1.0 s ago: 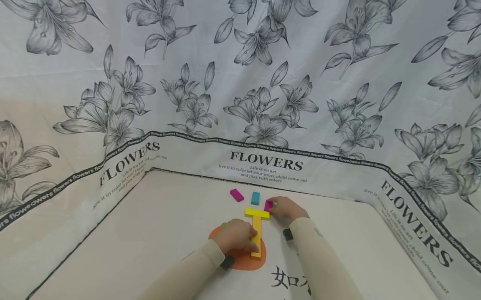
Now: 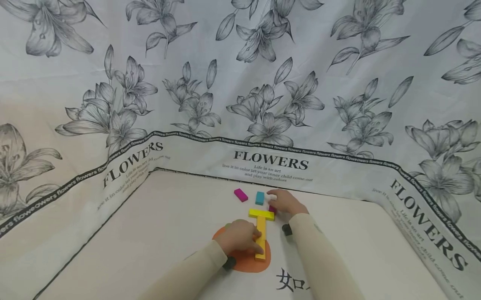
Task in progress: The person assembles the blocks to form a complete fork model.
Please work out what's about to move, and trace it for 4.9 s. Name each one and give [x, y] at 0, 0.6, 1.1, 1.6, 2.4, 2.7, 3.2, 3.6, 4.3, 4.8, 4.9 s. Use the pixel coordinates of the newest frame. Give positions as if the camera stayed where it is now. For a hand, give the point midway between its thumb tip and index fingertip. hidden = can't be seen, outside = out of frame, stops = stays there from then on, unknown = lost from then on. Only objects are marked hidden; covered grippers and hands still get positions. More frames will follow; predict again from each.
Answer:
right hand: [274, 198] [269, 197] [266, 197] [264, 199] [266, 200] [267, 200] [268, 201] stops

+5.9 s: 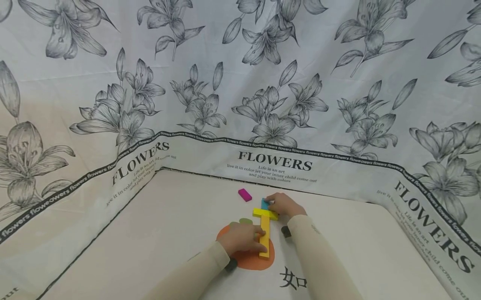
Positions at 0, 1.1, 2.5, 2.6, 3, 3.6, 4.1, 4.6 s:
right hand: [273, 205] [273, 205] [269, 201] [267, 200] [261, 196] [254, 196] [250, 195] [249, 194]

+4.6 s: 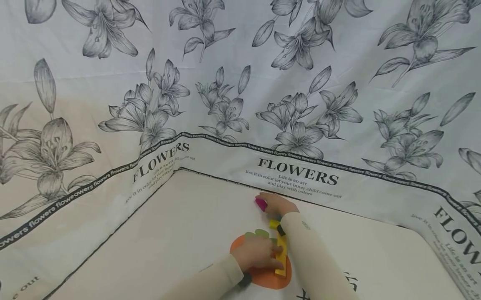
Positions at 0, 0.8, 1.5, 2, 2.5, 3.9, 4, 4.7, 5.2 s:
magenta rectangular block: [261, 203] [261, 204] [267, 208] [270, 210] [272, 211] stops
right hand: [268, 203] [267, 205] [272, 208] [276, 209] [277, 211] [278, 213] [278, 213] [285, 212] [290, 214]

